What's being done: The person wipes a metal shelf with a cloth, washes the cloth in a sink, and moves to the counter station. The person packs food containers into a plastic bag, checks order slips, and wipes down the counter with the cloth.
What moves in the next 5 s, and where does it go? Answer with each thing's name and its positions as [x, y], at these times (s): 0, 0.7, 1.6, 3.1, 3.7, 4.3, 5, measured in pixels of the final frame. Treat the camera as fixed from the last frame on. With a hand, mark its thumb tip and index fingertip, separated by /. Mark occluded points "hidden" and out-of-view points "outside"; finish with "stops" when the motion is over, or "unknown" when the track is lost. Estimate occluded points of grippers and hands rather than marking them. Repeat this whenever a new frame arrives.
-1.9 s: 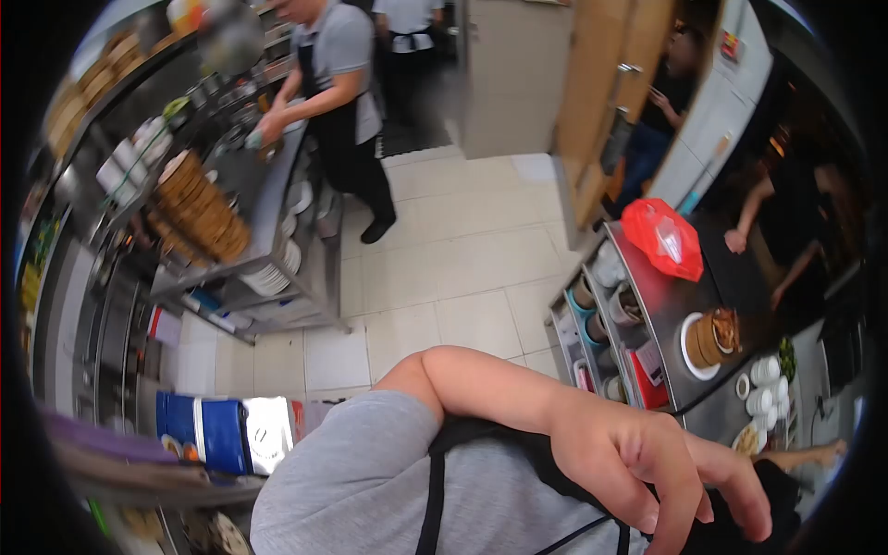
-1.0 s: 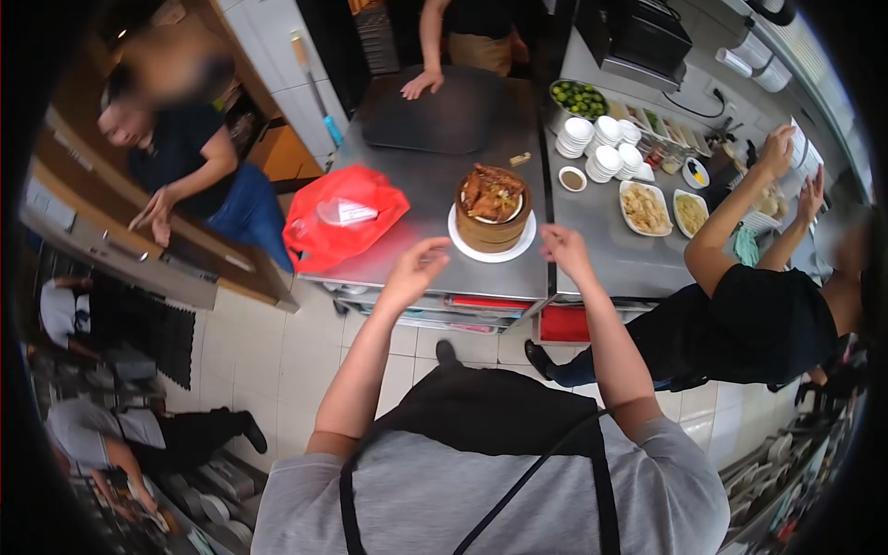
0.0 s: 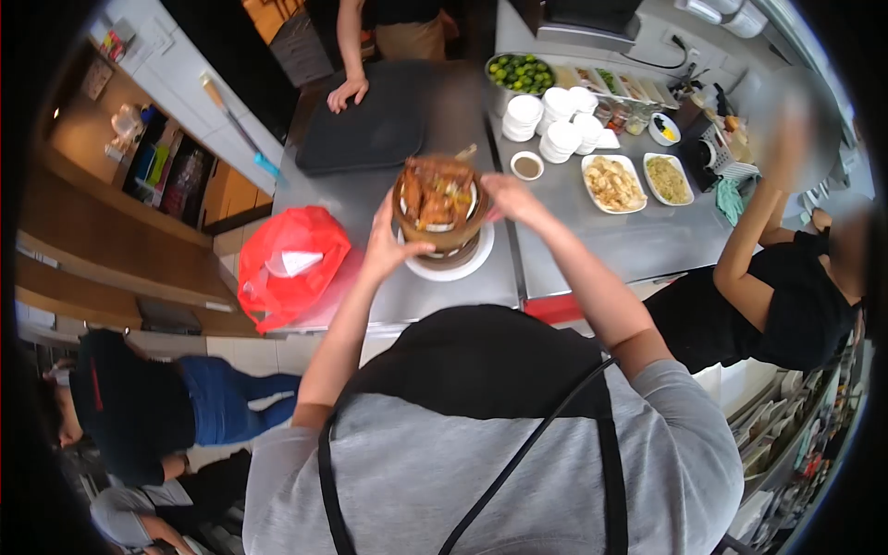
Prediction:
bamboo steamer basket with meat: [438, 200] [432, 217] [433, 215] [357, 90] stops
white plate with bamboo steamer: [450, 258] [450, 258] [448, 255] [367, 119] stops
left hand: [435, 249]/[397, 188] [440, 271]/[407, 214] [391, 217]/[403, 222] [352, 214]/[360, 217] [356, 358]/[355, 360] [401, 354]/[394, 363] [400, 351]/[391, 357]
right hand: [481, 182]/[476, 181] [474, 199]/[469, 195] [478, 195]/[482, 196] [439, 180]/[436, 176] [438, 202]/[436, 192] [432, 195]/[430, 195] [726, 39]/[740, 25]

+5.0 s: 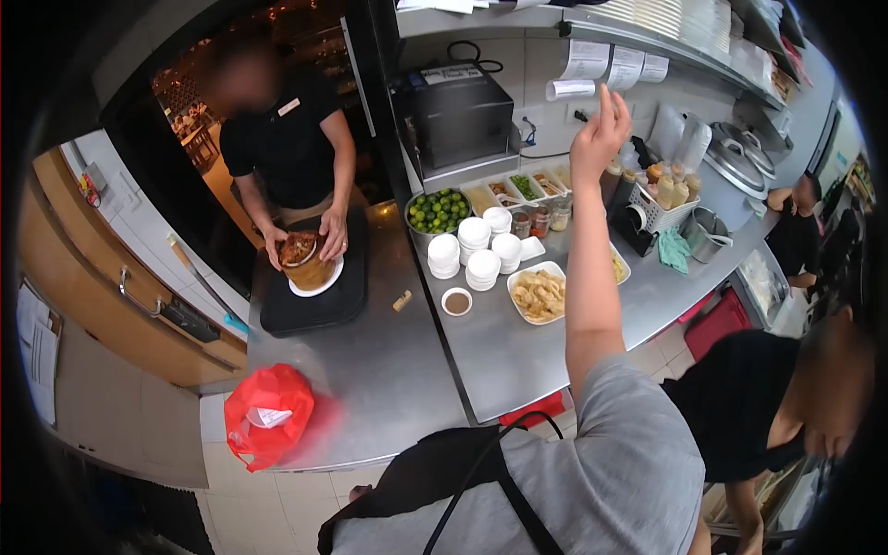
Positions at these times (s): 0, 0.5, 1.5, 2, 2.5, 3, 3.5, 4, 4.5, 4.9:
left hand: [383, 480]/[377, 486] [378, 467]/[373, 474] [379, 481]/[376, 487] [384, 490]/[383, 497] [390, 494]/[389, 500] [392, 489]/[392, 496] [395, 490]/[396, 496] [403, 491]/[403, 497] [386, 482]/[384, 485] [312, 461]/[312, 462]
right hand: [596, 115]/[605, 91] [596, 78]/[595, 57] [601, 87]/[611, 62] [596, 86]/[599, 59] [594, 88]/[590, 60] [590, 80]/[601, 65] [607, 99]/[624, 79] [623, 97]/[631, 78] [606, 106]/[610, 98] [398, 255]/[391, 242]

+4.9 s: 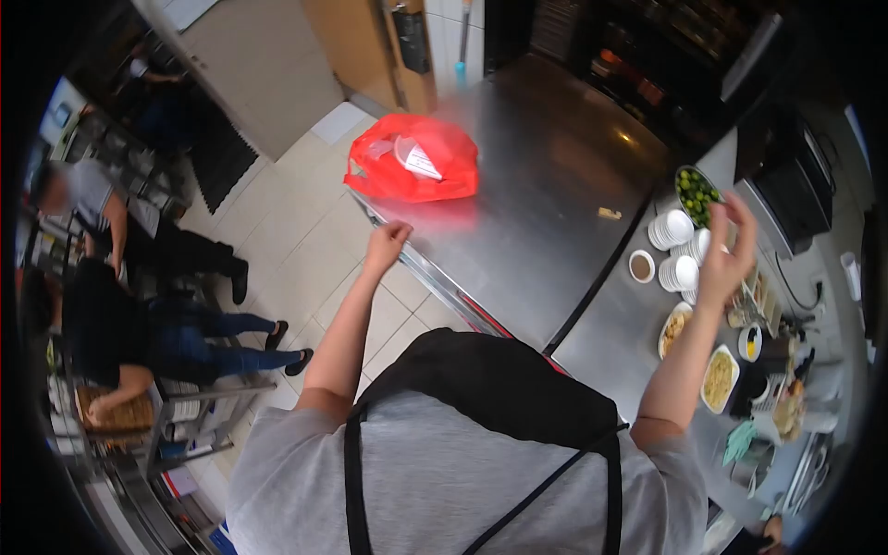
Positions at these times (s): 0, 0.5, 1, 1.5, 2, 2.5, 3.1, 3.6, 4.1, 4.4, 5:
left hand: [410, 230]/[406, 229] [522, 204]/[532, 201] [668, 419]/[681, 409] [725, 467]/[744, 452] [769, 442]/[785, 429] unknown
right hand: [718, 208]/[726, 195] [703, 316]/[715, 304] [728, 540]/[741, 537] unknown

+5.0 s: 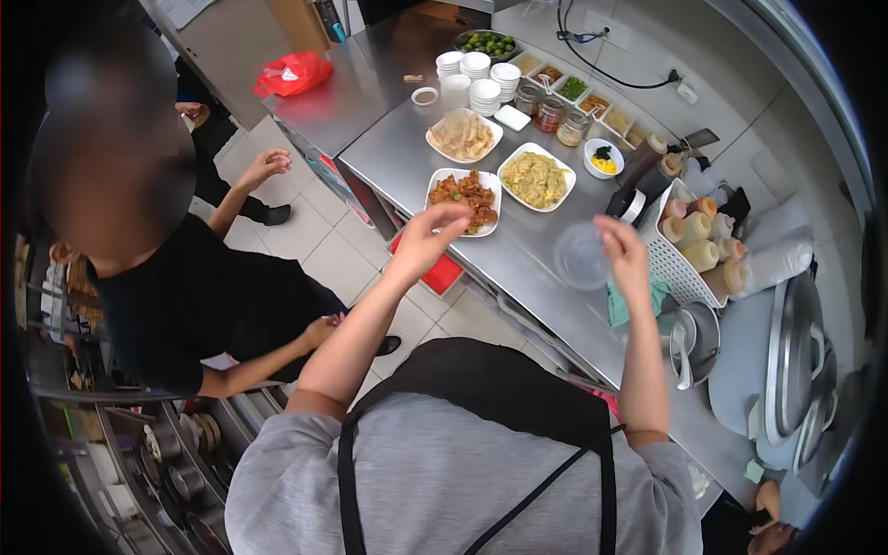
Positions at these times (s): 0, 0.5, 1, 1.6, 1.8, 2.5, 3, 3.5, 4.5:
white paper cup of food: hidden [317, 96] [317, 96] [336, 74] [337, 76] [561, 159] [597, 303] stops
clear plastic lid: [583, 255] [591, 323] [602, 305] [586, 287] [581, 287] [637, 305] [628, 311] [613, 303] [618, 297]
left hand: [464, 221]/[468, 207] [478, 172]/[488, 157] [465, 162]/[472, 151] [341, 92]/[335, 82] [337, 94]/[334, 85] [528, 157]/[539, 155] [594, 280]/[600, 273] [609, 273]/[607, 276] [620, 233]/[620, 242]
right hand: [605, 236]/[599, 222] [604, 309]/[601, 300] [615, 290]/[612, 283] [600, 276]/[598, 270] [600, 274]/[599, 269] [656, 298]/[655, 292] [642, 306]/[641, 301] [625, 296]/[624, 294] [610, 289]/[610, 283]

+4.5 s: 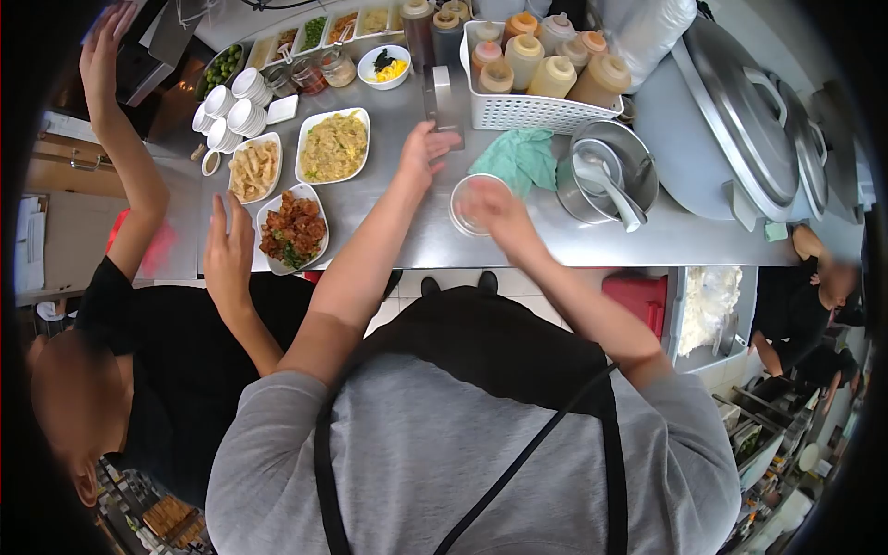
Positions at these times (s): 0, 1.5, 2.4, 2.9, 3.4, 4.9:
white paper cup of food: [479, 205] [483, 217] [315, 453] [246, 407] [198, 391] [132, 220]
clear plastic lid: [479, 203] [480, 215] [307, 463] [236, 413] [191, 392] [129, 213]
left hand: [442, 128]/[453, 133] [456, 207]/[459, 201] [306, 471]/[313, 451] [236, 428]/[245, 412] [186, 404]/[194, 396] [95, 234]/[96, 223]
right hand: [462, 204]/[460, 195] [491, 251]/[499, 213] [338, 463]/[320, 457] [270, 438]/[260, 434] [199, 400]/[195, 392] [104, 223]/[115, 214]

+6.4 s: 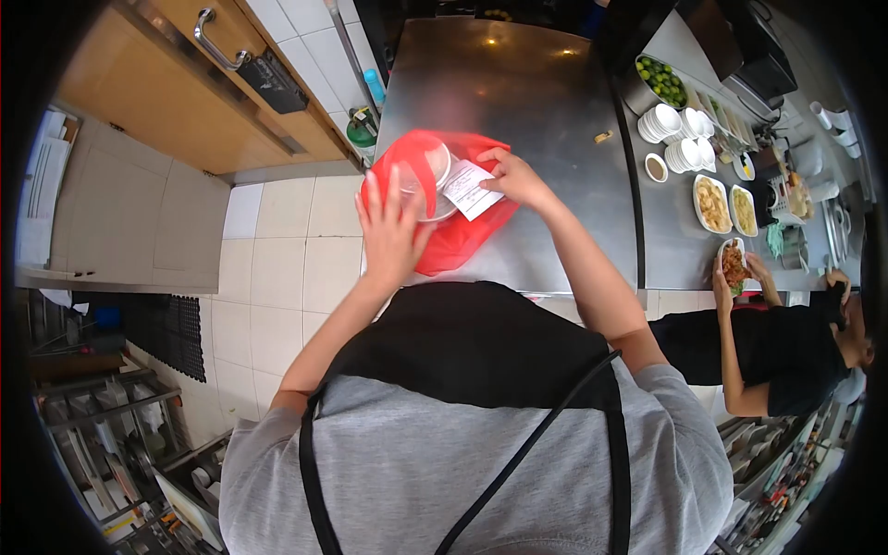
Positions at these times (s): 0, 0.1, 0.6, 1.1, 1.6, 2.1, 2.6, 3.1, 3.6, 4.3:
red plastic bag: [437, 205] [431, 198] [440, 107] [426, 37] stops
small white receipt: [472, 189] [469, 189] [432, 37] [432, 37] [432, 37] [432, 37] hidden hidden hidden hidden
left hand: [425, 222]/[419, 193] [436, 235]/[435, 208] [434, 132]/[447, 114] [431, 60]/[434, 36] [497, 194]/[503, 177] [557, 310]/[564, 300] [595, 403]/[599, 394] [536, 340]/[532, 331] [611, 383]/[606, 374] [647, 425]/[641, 420]
right hand: [485, 182]/[483, 160] [491, 187]/[487, 170] [556, 228]/[559, 218] [567, 233]/[572, 225] [577, 267]/[584, 249] [580, 287]/[590, 269] [599, 460]/[602, 456] [616, 458]/[620, 452] [653, 475]/[655, 472] [726, 455]/[728, 450]

